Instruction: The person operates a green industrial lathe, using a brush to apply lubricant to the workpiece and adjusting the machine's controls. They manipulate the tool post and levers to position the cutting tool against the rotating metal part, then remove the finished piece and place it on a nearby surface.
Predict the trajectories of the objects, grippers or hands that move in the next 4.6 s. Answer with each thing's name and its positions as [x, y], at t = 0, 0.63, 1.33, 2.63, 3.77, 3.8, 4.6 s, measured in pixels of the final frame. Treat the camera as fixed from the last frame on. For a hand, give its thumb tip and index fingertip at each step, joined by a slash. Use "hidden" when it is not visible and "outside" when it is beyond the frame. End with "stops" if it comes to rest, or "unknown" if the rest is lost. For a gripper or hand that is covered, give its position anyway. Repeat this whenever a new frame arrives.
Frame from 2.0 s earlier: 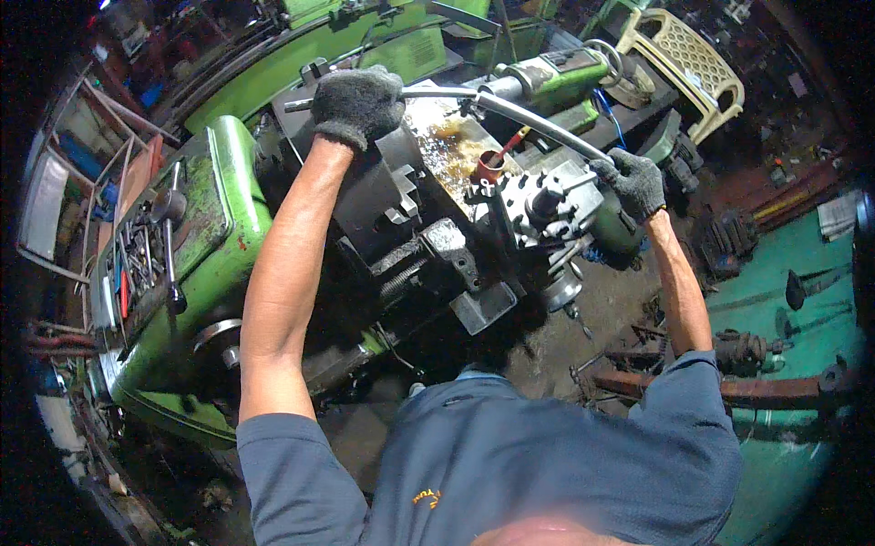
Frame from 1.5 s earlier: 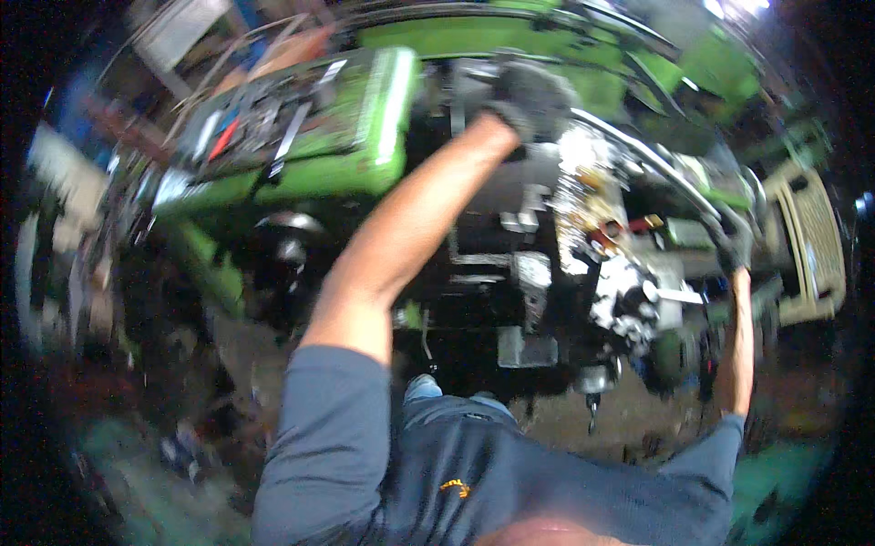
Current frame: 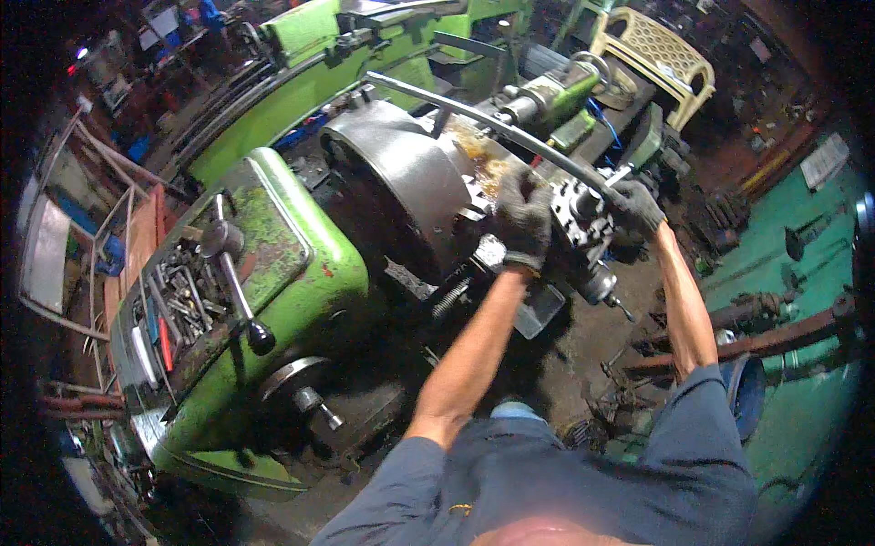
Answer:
steel extension pipe: [563, 161] [560, 173] [527, 212] [623, 241] [619, 225] stops
T-handle chuck key: [440, 104] [459, 100] [398, 110] [378, 414] [358, 410] stops
left hand: [534, 182]/[525, 170] [604, 171]/[601, 177] [476, 163]/[473, 137] [362, 397]/[341, 395] [333, 247]/[320, 227] [348, 228]/[332, 205] [430, 220]/[371, 196]
right hand: [595, 188]/[600, 203] [592, 193]/[591, 183] [568, 270]/[582, 276] [619, 257]/[621, 270] [617, 222]/[623, 215] [620, 223]/[625, 216] [651, 274]/[656, 268]

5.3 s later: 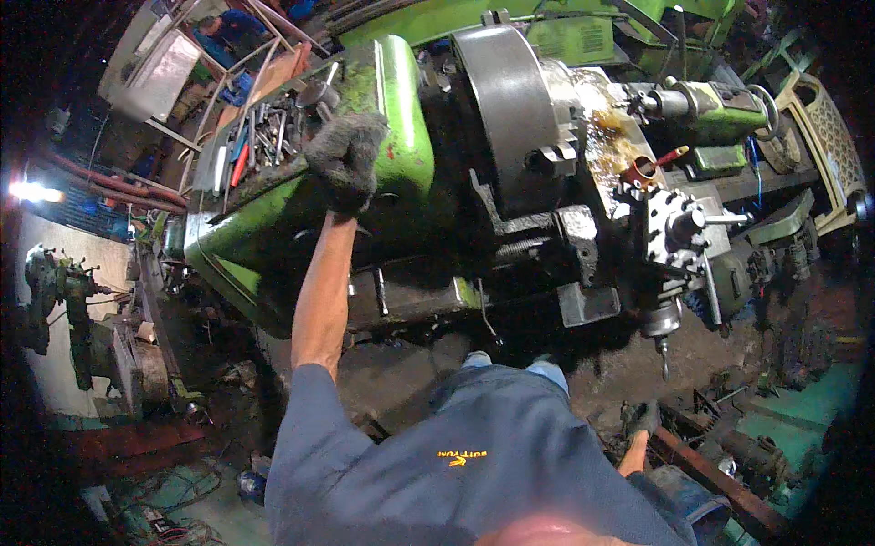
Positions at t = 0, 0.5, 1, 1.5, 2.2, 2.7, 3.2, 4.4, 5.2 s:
red oil can with brush: [640, 172] [640, 172] [640, 172] [640, 172] [641, 169] [724, 165] [799, 237] [779, 139] [791, 145]
left hand: [387, 130]/[371, 108] [380, 116]/[368, 114] [597, 195]/[603, 172] [693, 145]/[689, 123] [628, 178]/[604, 153] [704, 166]/[695, 146] [785, 234]/[784, 220] [770, 135]/[766, 134] [801, 170]/[796, 165]
right hand: [651, 394]/[641, 388] [671, 401]/[663, 404] [627, 414]/[627, 417] [604, 468]/[599, 469] [686, 418]/[681, 421] [707, 389]/[703, 393] [750, 387]/[746, 390] [837, 301]/[837, 304] [846, 185]/[844, 184]

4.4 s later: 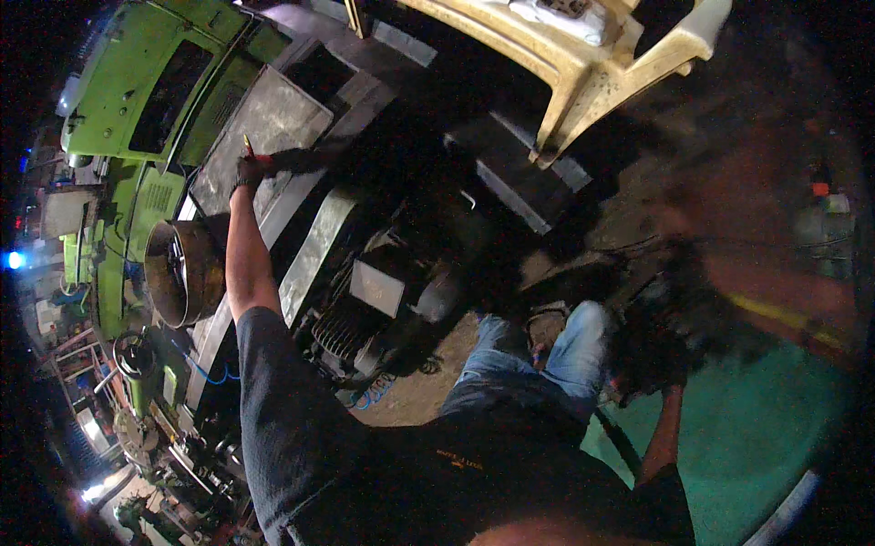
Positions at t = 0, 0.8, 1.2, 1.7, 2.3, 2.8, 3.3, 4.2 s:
left hand: [264, 159]/[261, 162] [323, 170]/[312, 169] [320, 195]/[309, 182] [325, 189]/[320, 186] [324, 196]/[315, 199] [230, 145]/[226, 178] [239, 164]/[236, 194] [233, 160]/[225, 195]
right hand: [667, 332]/[676, 326] [580, 2]/[575, 1] outside outside [316, 73]/[292, 64] [322, 61]/[317, 65] [181, 21]/[180, 23] [311, 70]/[314, 68]

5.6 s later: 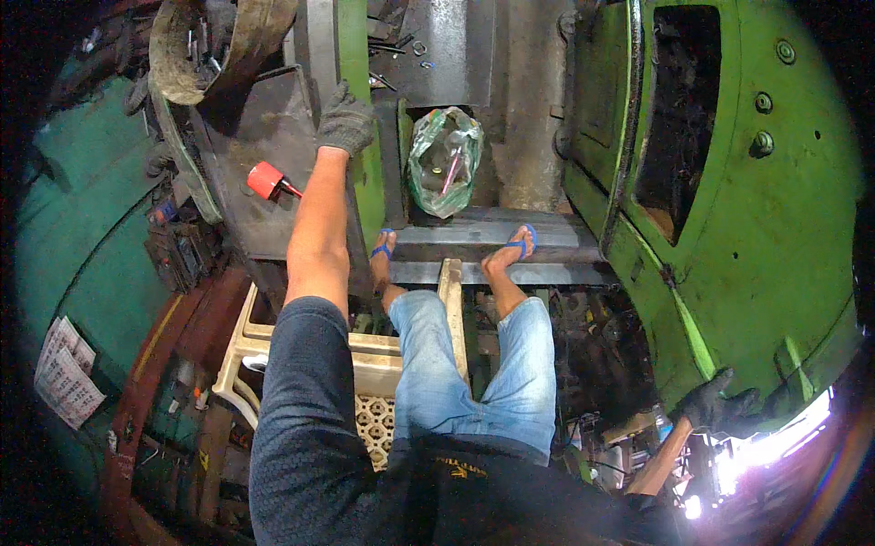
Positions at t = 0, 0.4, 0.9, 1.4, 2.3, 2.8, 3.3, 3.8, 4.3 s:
red oil can with brush: [265, 180] [265, 180] [265, 180] [265, 180] [265, 180] [265, 180] [249, 178] [243, 167] [296, 133]
left hand: [368, 123]/[367, 110] [366, 122]/[365, 111] [360, 119]/[361, 107] [364, 115]/[364, 108] [343, 139]/[322, 136] [294, 215]/[292, 221] [258, 192]/[243, 191] [250, 192]/[239, 193] [300, 184]/[296, 183]
right hand: [727, 370]/[745, 388] [730, 368]/[751, 391] [742, 387]/[760, 410] [767, 241]/[793, 239] [604, 40]/[606, 21] [409, 91]/[382, 65] [362, 143]/[338, 122] [515, 69]/[510, 51] outside

